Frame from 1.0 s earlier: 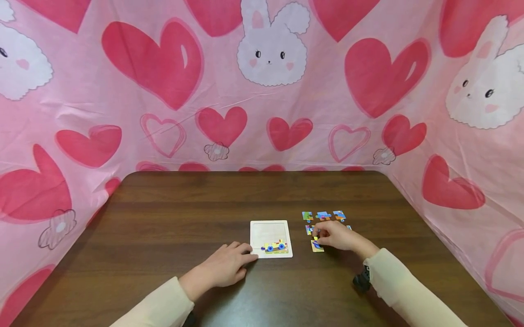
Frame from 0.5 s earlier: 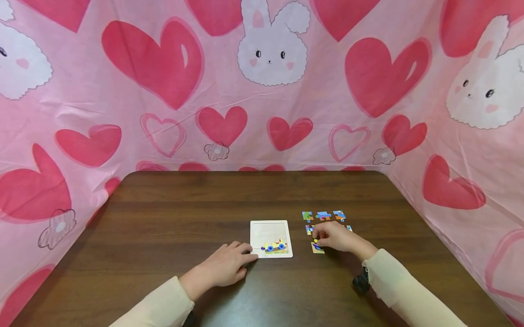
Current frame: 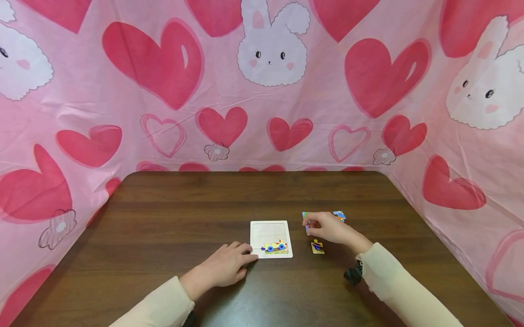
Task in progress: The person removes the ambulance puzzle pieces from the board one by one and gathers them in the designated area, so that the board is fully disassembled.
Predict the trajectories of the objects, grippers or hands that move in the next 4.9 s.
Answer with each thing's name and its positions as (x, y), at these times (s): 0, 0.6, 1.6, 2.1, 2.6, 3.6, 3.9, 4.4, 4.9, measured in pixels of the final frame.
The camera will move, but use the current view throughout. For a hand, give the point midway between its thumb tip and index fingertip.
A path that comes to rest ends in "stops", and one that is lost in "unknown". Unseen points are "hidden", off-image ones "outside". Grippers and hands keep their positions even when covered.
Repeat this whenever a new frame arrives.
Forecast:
yellow puzzle edge piece with blue wheel: (269, 249) (269, 249) (270, 247) (274, 245) (279, 244) (336, 248) stops
right hand: (307, 232) (275, 241) (268, 251) (272, 242) (278, 239) (334, 246) (334, 246) (329, 234) (298, 238)

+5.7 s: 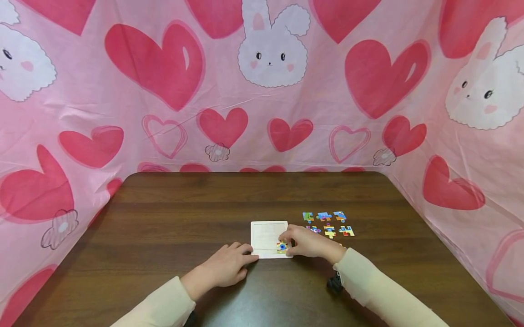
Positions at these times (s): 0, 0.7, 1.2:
yellow puzzle corner piece with blue wheel: (282, 247) (295, 240) (338, 241)
right hand: (283, 252) (298, 238) (336, 238)

